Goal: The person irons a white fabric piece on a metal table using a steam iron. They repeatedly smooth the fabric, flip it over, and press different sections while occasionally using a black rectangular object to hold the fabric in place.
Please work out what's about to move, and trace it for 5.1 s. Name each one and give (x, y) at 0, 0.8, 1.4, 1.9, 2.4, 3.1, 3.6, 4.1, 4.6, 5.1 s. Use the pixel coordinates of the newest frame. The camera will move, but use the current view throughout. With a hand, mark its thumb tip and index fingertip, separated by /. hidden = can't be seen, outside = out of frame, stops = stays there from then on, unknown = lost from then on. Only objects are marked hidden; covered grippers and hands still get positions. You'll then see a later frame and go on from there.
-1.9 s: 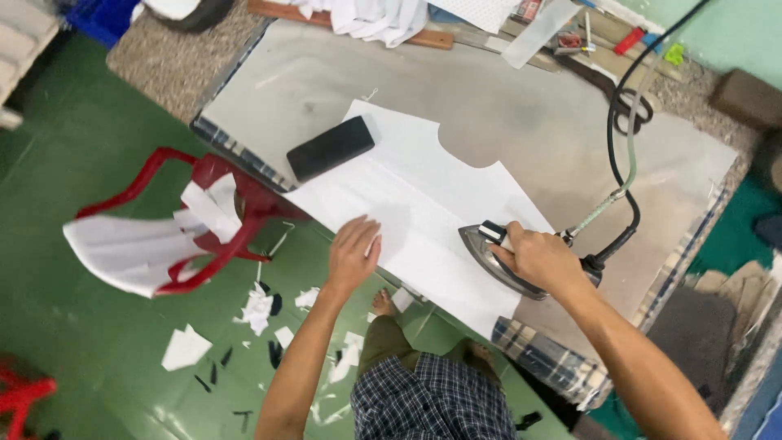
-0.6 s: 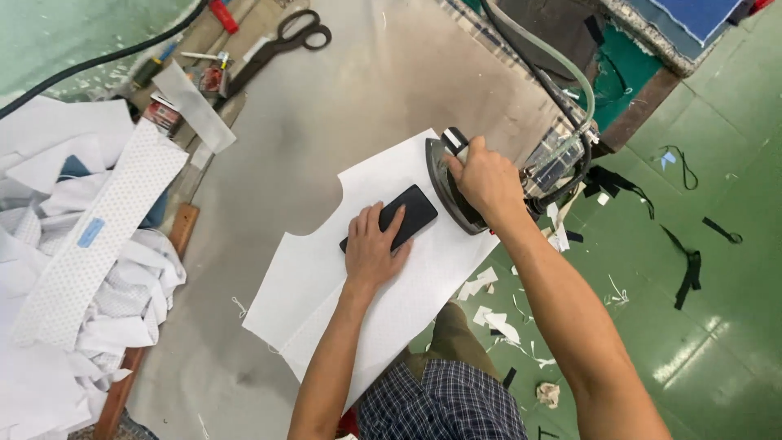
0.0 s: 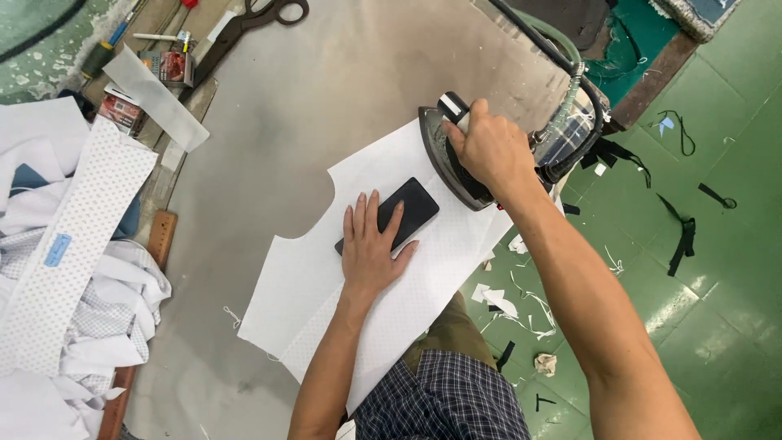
steam iron: (464, 156) (462, 143) (450, 56) stops
black rectangular block: (389, 220) (389, 218) (442, 162) (323, 314) outside stops
white fabric shirt panel: (367, 263) (367, 263) (367, 263) (367, 263) (367, 263) (367, 263) (379, 261) (377, 275) (376, 259) (373, 255)
left hand: (416, 242)/(403, 205) (415, 239)/(403, 204) (468, 173)/(457, 140) (348, 314)/(323, 295) (244, 383)/(215, 387) (299, 420)/(267, 428) (365, 354)/(349, 351) (370, 335)/(355, 329) (309, 312)/(282, 302) (346, 320)/(309, 322)
right hand: (446, 127)/(478, 127) (443, 117)/(472, 115) (418, 28)/(449, 11) (487, 74)/(467, 45) (451, 273)/(430, 259) (445, 260)/(446, 250) (434, 280)/(416, 266) (348, 178)/(342, 174) (405, 192)/(390, 167) (488, 72)/(486, 13)

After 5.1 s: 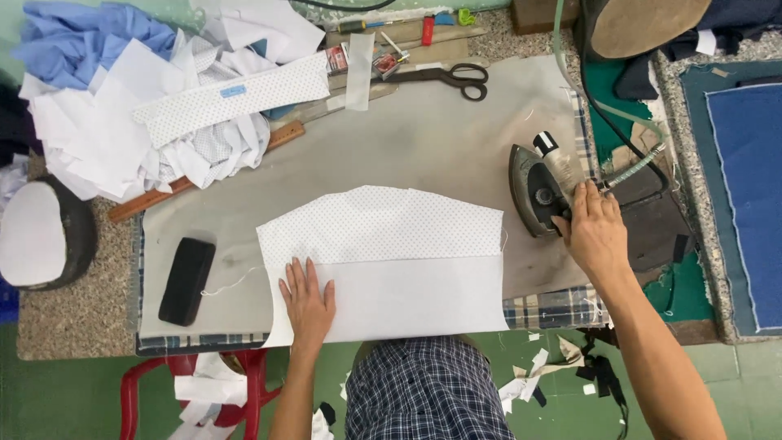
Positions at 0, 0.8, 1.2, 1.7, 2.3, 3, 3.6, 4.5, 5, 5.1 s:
steam iron: (545, 192) (500, 256) (331, 315) (276, 308) (423, 298) (562, 268) (556, 250) (370, 301) (374, 258) (374, 255)
black rectangular block: (187, 281) (187, 281) (187, 281) (187, 281) (187, 281) (277, 273) (430, 293) (368, 198) (310, 189) (292, 209)
left hand: (330, 281)/(310, 260) (311, 326)/(291, 306) (267, 328)/(234, 318) (268, 328)/(230, 319) (271, 329)/(229, 320) (286, 294)/(257, 272) (434, 314)/(440, 284) (369, 217)/(377, 195) (312, 207)/(314, 182) (296, 228)/(297, 201)
right hand: (554, 219)/(580, 185) (493, 233)/(517, 222) (307, 318)/(328, 293) (245, 309)/(271, 288) (408, 296)/(424, 275) (562, 241)/(585, 248) (580, 280)/(594, 251) (346, 305)/(368, 287) (350, 264)/(368, 248) (352, 255)/(371, 240)

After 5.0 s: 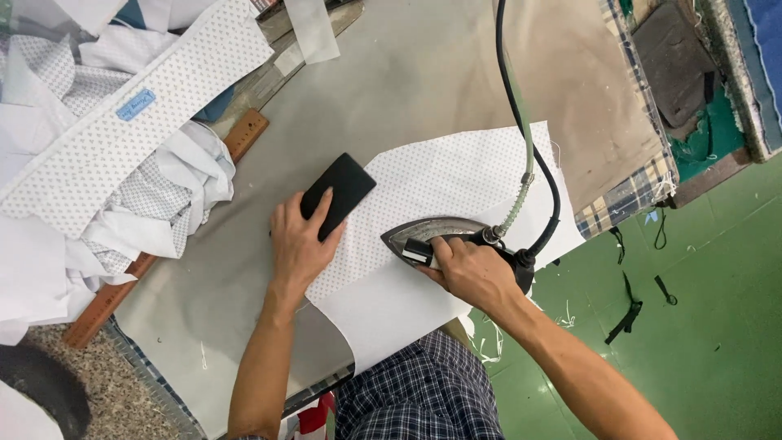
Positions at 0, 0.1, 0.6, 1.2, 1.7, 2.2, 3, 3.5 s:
steam iron: (442, 247) (443, 244) (448, 245) (444, 229) (423, 175) (419, 175) (544, 228) (506, 240)
black rectangular block: (328, 202) (320, 237) (364, 320) (456, 296) (426, 246) (422, 246) (436, 173) (433, 109)
left hand: (343, 223)/(333, 192) (338, 257)/(326, 225) (384, 334)/(368, 313) (468, 312)/(471, 289) (453, 275)/(452, 249) unknown
right hand: (425, 268)/(438, 241) (424, 258)/(438, 232) (476, 276)/(461, 255) (422, 245)/(436, 221) (403, 180)/(418, 159) (403, 178)/(415, 151) (539, 244)/(549, 206) (483, 258)/(497, 228)

